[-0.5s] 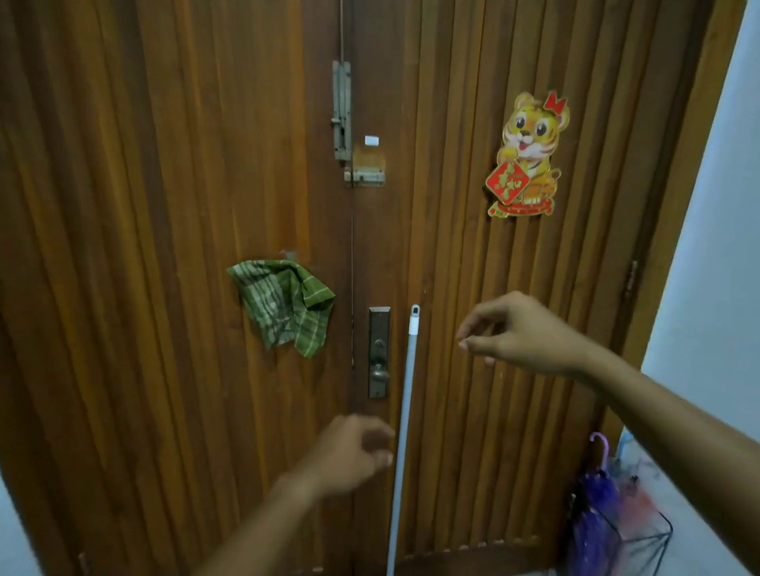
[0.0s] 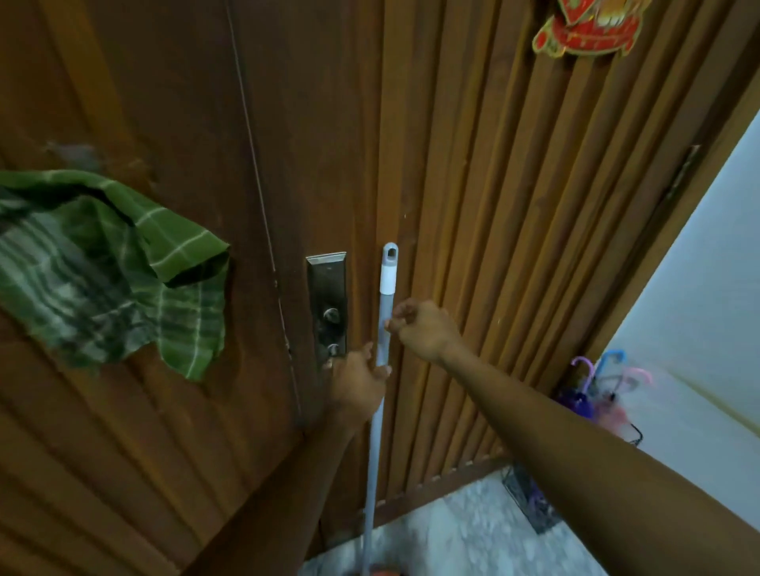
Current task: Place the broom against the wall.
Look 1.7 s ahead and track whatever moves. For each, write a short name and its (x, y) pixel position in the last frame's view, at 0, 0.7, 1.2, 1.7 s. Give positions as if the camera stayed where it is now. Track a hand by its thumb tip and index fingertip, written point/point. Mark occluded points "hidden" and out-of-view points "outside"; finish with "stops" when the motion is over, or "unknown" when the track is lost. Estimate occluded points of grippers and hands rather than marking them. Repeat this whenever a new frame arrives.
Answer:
broom with gray handle and orange head: (376, 422) (666, 504) outside outside
left hand: (389, 366)/(380, 348) (753, 445)/(747, 449) outside outside
right hand: (382, 321)/(391, 326) outside outside outside

